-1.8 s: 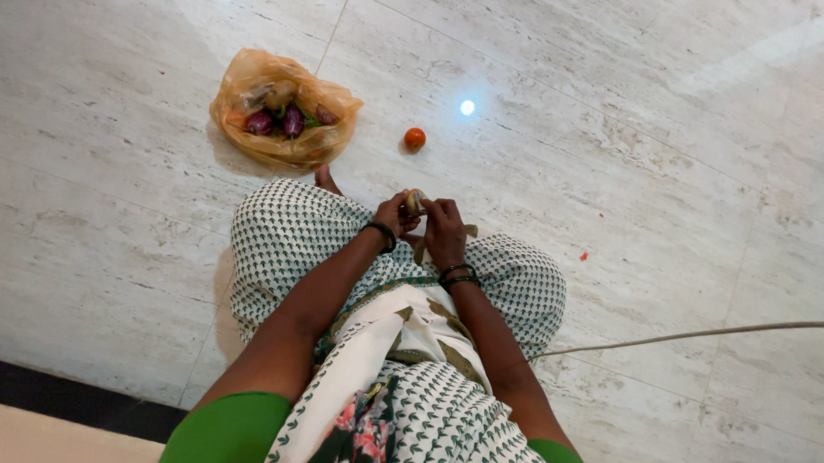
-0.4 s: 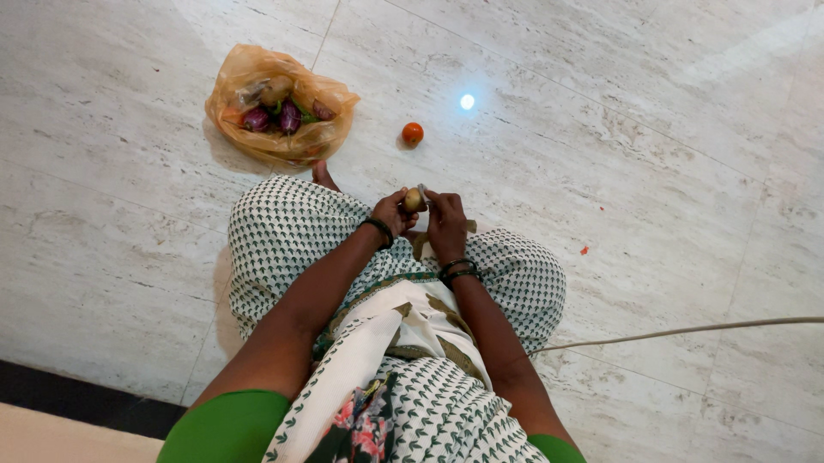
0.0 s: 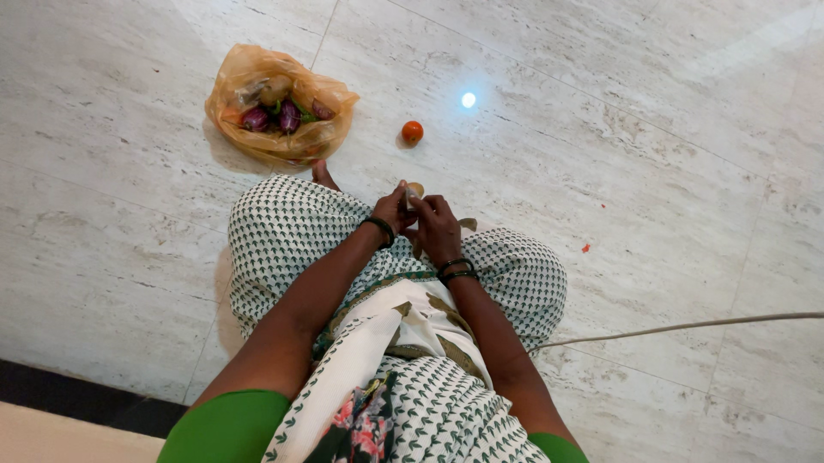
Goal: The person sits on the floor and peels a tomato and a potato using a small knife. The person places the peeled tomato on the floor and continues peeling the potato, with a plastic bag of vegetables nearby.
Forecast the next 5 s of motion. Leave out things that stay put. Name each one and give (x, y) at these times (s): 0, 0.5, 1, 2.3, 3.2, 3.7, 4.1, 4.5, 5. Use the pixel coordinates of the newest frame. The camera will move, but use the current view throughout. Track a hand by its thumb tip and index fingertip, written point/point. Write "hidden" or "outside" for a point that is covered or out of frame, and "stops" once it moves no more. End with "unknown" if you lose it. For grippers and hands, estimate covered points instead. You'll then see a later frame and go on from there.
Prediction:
small knife: (409, 198) (431, 192) (430, 193) (434, 191) (413, 197) (427, 192) (428, 194) (417, 196) (416, 196)
right hand: (418, 214)/(412, 198) (435, 202)/(434, 186) (434, 203)/(433, 188) (436, 201)/(436, 184) (424, 212)/(417, 193) (433, 204)/(430, 186) (433, 205)/(429, 189) (426, 209)/(419, 194) (427, 209)/(419, 194)

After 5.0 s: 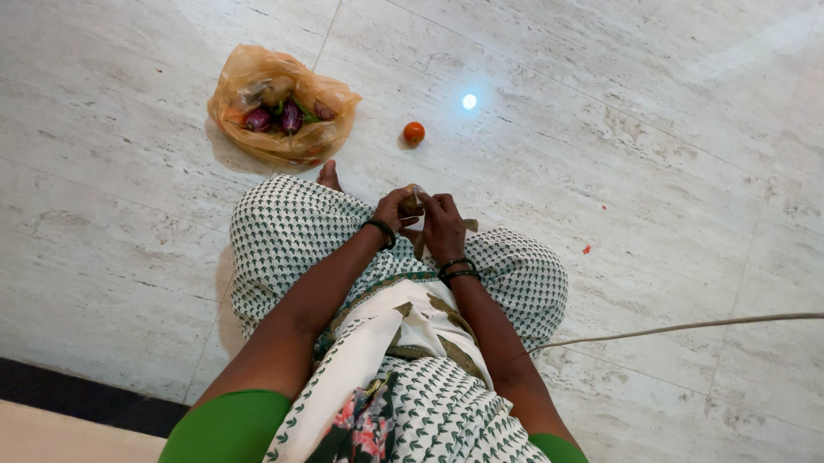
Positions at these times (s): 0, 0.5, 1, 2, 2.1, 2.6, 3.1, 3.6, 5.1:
small knife: (417, 197) (406, 201) (425, 195) (420, 193) (428, 193) (418, 194) (435, 190) stops
left hand: (407, 191)/(413, 189) (399, 187)/(407, 186) (411, 187)/(419, 196) (403, 178)/(419, 202) (405, 178)/(420, 202) (405, 183)/(418, 196) (412, 189)/(416, 190) (411, 184)/(411, 185) (418, 205)/(423, 187)
right hand: (428, 210)/(421, 194) (408, 226)/(410, 201) (431, 204)/(429, 187) (429, 206)/(423, 189) (434, 204)/(431, 187) (428, 208)/(423, 190) (440, 202)/(438, 182) (440, 204)/(436, 184) (439, 201)/(433, 187)

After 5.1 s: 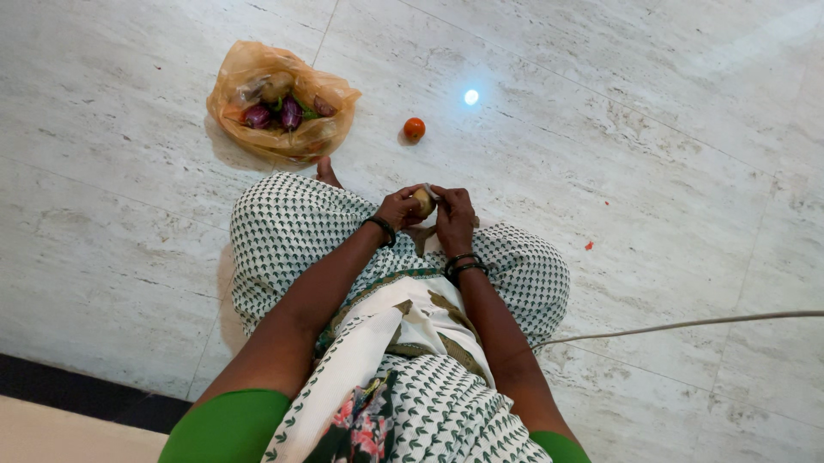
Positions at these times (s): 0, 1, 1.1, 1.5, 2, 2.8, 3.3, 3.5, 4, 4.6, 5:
left hand: (419, 204)/(424, 186) (408, 186)/(415, 181) (412, 190)/(420, 185) (407, 183)/(416, 187) (413, 188)/(419, 192) (409, 186)/(415, 187) (411, 187)/(416, 191) (406, 184)/(410, 183) (413, 188)/(427, 197) (404, 181)/(423, 198) (404, 179)/(423, 199)

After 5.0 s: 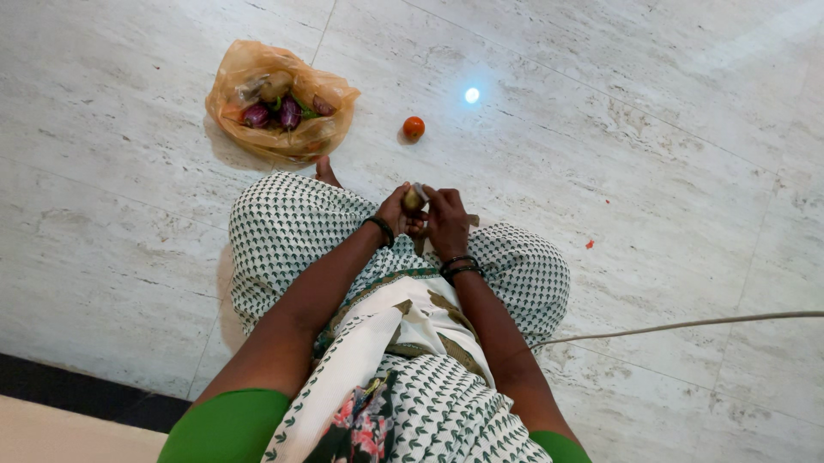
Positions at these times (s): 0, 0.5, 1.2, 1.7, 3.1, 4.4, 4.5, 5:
small knife: (421, 193) (432, 192) (426, 191) (430, 194) (434, 196) stops
left hand: (404, 182)/(424, 201) (415, 184)/(426, 202) (408, 180)/(420, 193) (407, 180)/(417, 187) (417, 197)/(423, 190) (418, 185)/(426, 198) stops

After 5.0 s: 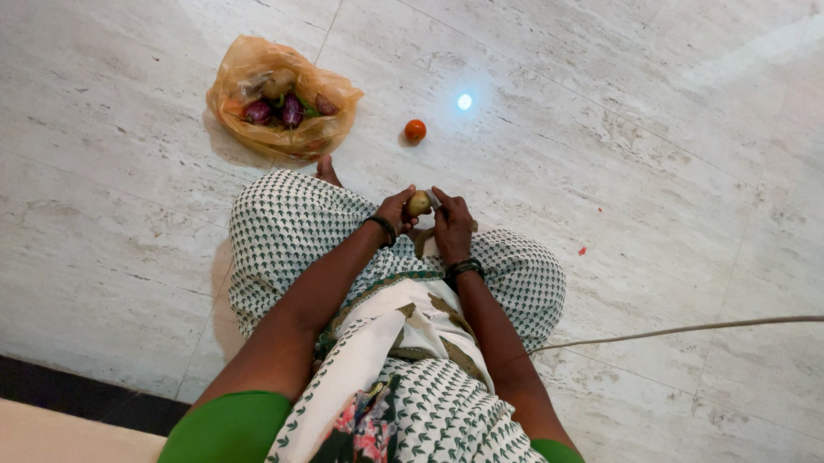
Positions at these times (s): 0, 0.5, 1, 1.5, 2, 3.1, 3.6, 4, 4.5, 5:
small knife: (433, 199) (410, 209) (431, 198) (428, 199) (411, 204) (436, 194) (413, 202) (422, 198) (408, 205) (432, 198)
right hand: (439, 210)/(434, 187) (418, 225)/(411, 202) (437, 208)/(434, 188) (434, 211)/(431, 189) (417, 220)/(413, 197) (438, 203)/(437, 185) (418, 219)/(417, 193) (428, 211)/(424, 189) (406, 226)/(409, 199) (435, 205)/(433, 188)

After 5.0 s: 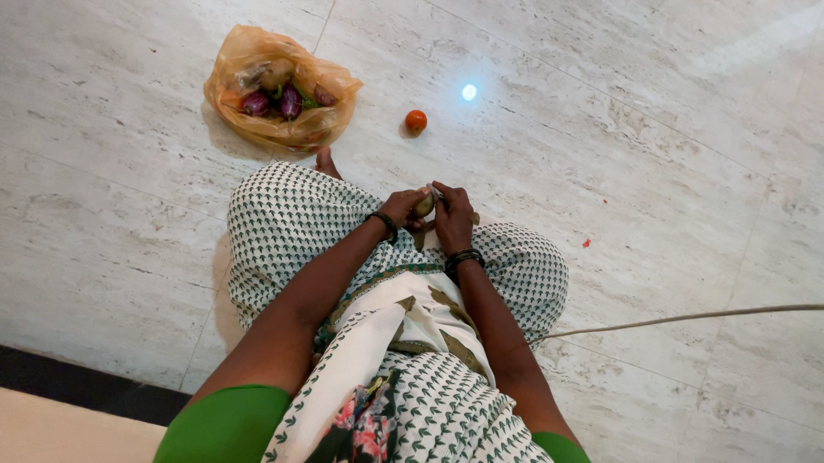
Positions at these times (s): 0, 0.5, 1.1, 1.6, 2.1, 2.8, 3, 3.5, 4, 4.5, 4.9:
left hand: (424, 188)/(428, 198) (413, 178)/(424, 194) (412, 176)/(420, 189) (415, 181)/(423, 187) (418, 181)/(420, 188) (424, 195)/(420, 182) (426, 204)/(423, 184) (428, 212)/(426, 186) (428, 216)/(426, 189) (429, 210)/(425, 188) (419, 186)/(412, 178)

